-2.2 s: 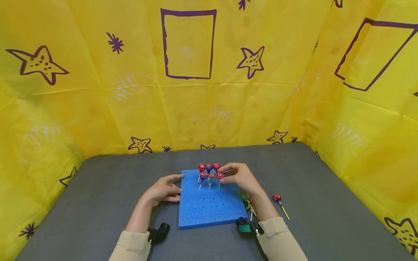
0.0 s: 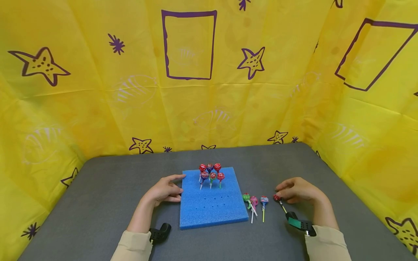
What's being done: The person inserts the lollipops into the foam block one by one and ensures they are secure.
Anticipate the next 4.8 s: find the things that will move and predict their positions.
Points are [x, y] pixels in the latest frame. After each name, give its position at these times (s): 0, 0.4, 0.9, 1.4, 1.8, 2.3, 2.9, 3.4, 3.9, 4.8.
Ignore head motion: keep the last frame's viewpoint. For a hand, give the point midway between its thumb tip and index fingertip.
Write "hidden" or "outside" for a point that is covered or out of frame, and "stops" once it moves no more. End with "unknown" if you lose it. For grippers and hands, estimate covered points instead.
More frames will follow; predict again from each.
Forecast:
red lollipop with yellow stick: [279, 199] [279, 200] [278, 198] [272, 187] [270, 182] [264, 176] [254, 175] [246, 175] [238, 176] [224, 178]
right hand: [275, 194] [274, 197] [273, 197] [267, 186] [265, 182] [260, 175] [251, 174] [243, 176] [235, 175] [220, 178]

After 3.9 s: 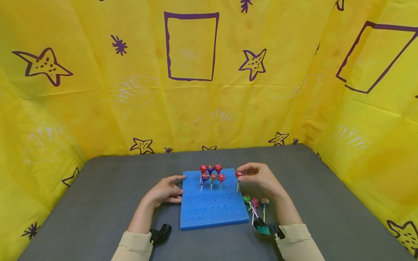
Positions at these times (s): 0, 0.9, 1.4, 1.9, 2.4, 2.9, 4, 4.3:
red lollipop with yellow stick: [239, 177] [225, 179] [220, 179] [213, 182] [209, 186] [208, 188] stops
right hand: [236, 176] [221, 179] [216, 179] [209, 182] [205, 185] [203, 188] stops

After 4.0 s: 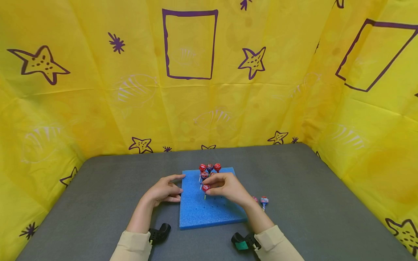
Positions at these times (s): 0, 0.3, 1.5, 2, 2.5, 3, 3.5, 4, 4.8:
right hand: [202, 190] [203, 188] [240, 174] [254, 181] [261, 192] [262, 200] [262, 204] [261, 204] [262, 197]

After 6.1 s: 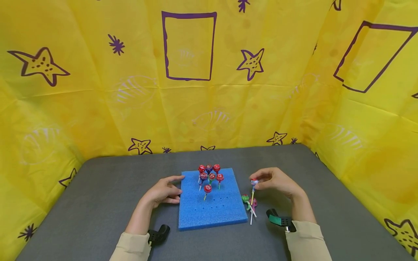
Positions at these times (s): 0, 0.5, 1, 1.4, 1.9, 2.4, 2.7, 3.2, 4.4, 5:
blue and red lollipop: [254, 184] [249, 180] [244, 176] [236, 177] [225, 182] [222, 184] [221, 185] [220, 186] [216, 190] [217, 190]
right hand: [251, 185] [246, 181] [241, 177] [233, 177] [221, 183] [217, 186] [217, 187] [215, 189] [212, 191] [215, 189]

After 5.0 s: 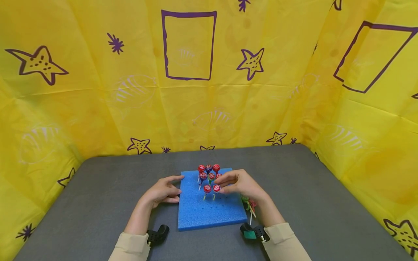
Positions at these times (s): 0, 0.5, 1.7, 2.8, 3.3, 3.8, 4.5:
right hand: [215, 189] [223, 184] [248, 191] [250, 201] [250, 204] [251, 204] [254, 200]

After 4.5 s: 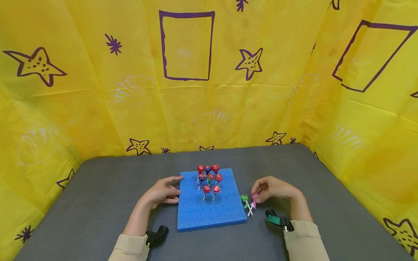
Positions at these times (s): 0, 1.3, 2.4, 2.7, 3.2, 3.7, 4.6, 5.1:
pink lollipop with white stick: [255, 199] [252, 179] [236, 177] [232, 179] [227, 183] [225, 185] [223, 187] [222, 188]
right hand: [253, 200] [249, 179] [233, 177] [229, 179] [223, 183] [221, 185] [219, 187] [219, 188]

